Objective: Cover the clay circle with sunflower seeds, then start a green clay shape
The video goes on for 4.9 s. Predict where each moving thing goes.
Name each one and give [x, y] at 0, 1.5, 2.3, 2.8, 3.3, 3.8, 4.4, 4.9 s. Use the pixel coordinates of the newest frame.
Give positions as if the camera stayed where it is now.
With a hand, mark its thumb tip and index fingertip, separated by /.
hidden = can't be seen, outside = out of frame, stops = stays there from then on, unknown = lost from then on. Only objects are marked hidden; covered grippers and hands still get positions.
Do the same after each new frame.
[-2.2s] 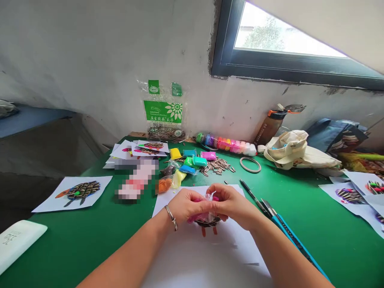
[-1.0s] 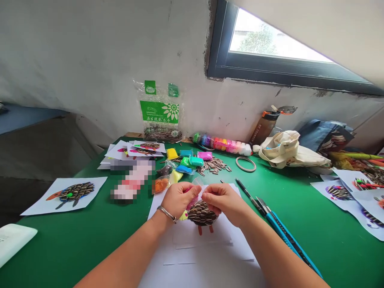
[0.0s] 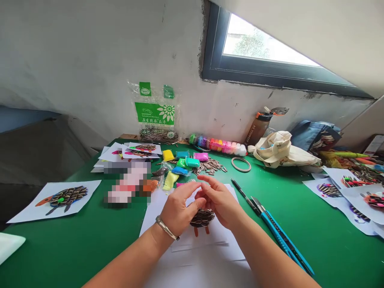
left hand: [203, 198]/[205, 184] [200, 188]/[199, 193] [199, 189]/[199, 197] [200, 190]/[198, 197] [201, 195]/[197, 197] stops
right hand: [202, 181]/[197, 178] [199, 194]/[194, 197] [199, 195]/[193, 196] [200, 195]/[194, 199] [200, 198]/[193, 199] [200, 198]/[195, 203] [201, 193]/[197, 197] [204, 190]/[199, 190]

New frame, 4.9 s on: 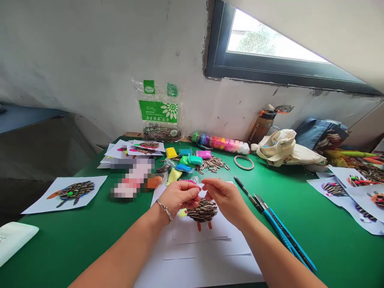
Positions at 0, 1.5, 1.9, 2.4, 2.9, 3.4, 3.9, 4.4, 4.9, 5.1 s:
left hand: [205, 189]/[199, 192] [203, 187]/[197, 195] [205, 188]/[197, 197] [203, 189]/[199, 191] [203, 189]/[199, 190] [203, 187]/[199, 193] [208, 186]/[196, 205] [196, 188]/[194, 199] [197, 199]/[201, 205] [197, 201]/[201, 207]
right hand: [207, 186]/[202, 186] [216, 193]/[214, 198] [217, 196]/[215, 201] [221, 204]/[215, 208] [221, 206]/[215, 215] [225, 207]/[216, 213] [204, 199]/[197, 197] [207, 196]/[202, 199] [208, 200]/[203, 203] [207, 202]/[204, 209]

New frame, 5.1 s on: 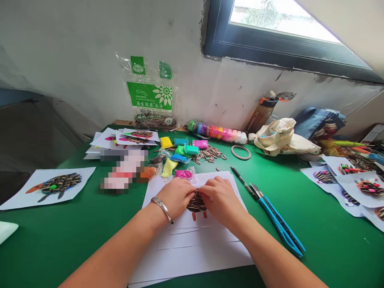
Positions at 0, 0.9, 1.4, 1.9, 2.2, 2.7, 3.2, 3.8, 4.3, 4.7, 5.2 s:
left hand: [193, 192]/[197, 197] [195, 197]/[200, 200] [193, 195]/[198, 199] [197, 200]/[201, 202] [195, 197]/[201, 200] stops
right hand: [203, 193]/[200, 199] [206, 193]/[199, 198] [203, 192]/[201, 197] [207, 189]/[203, 194] [206, 191]/[202, 196] [204, 193]/[199, 200] [207, 193]/[199, 196] [207, 193]/[202, 199] [218, 192]/[211, 198] [217, 198]/[214, 200] [217, 200]/[213, 206]

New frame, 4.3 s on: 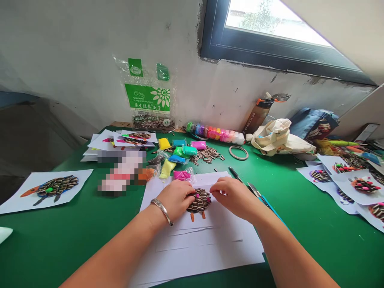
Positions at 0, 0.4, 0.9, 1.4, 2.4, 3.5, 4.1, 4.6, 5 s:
teal-green clay packet: [190, 151] [190, 151] [190, 151] [190, 151] [190, 151] [186, 178] [187, 179] [186, 182] [187, 188]
left hand: [193, 196]/[193, 204] [193, 197]/[193, 204] [193, 197]/[194, 203] [190, 194]/[194, 202] [182, 182]/[187, 183] [198, 182]/[194, 181] [197, 179]/[187, 185] [197, 179]/[185, 188] [197, 182]/[187, 192]
right hand: [216, 192]/[209, 199] [215, 199]/[212, 201] [215, 200]/[211, 207] [216, 199]/[214, 205] [207, 170]/[203, 172] [197, 176]/[193, 171] [196, 178]/[199, 184] [193, 184]/[204, 194] [192, 188]/[198, 199]

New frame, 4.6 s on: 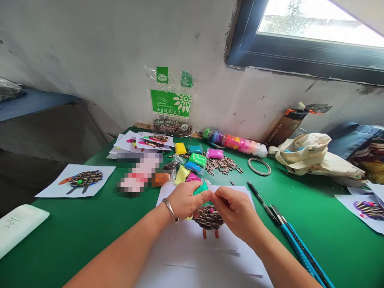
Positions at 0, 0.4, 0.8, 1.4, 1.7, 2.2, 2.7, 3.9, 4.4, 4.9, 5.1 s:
teal-green clay packet: [202, 192] [202, 200] [206, 204] [208, 189] [211, 193] stops
left hand: [215, 194]/[200, 200] [216, 197]/[202, 205] [217, 203]/[200, 209] [213, 192]/[210, 183] [213, 195]/[212, 189] [214, 192]/[214, 191] [210, 191]/[211, 185] [215, 196]/[210, 182] [210, 194]/[211, 190] [205, 192]/[210, 197] [208, 194]/[206, 205]
right hand: [211, 197]/[221, 211] [209, 202]/[214, 216] [213, 208]/[223, 219] [210, 197]/[228, 212] [205, 204]/[215, 221] [208, 198]/[216, 215] [211, 200]/[216, 210] [212, 196]/[214, 203] [211, 197]/[214, 205] [212, 199]/[215, 207] [209, 201]/[211, 208]

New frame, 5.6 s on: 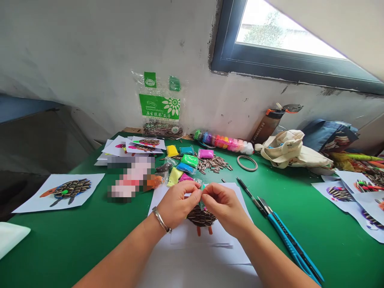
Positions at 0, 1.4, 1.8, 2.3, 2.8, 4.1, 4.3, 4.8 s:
left hand: [202, 190]/[200, 203] [197, 206]/[200, 213] [196, 209]/[200, 217] [199, 210]/[197, 219] [208, 221]/[210, 229] [203, 198]/[197, 213] [204, 197]/[205, 187] [206, 199]/[204, 183]
right hand: [203, 196]/[205, 203] [202, 202]/[206, 211] [202, 203]/[207, 212] [201, 204]/[207, 208] [199, 207]/[204, 214] [208, 197]/[214, 204] [207, 193]/[208, 202] [209, 187]/[208, 192]

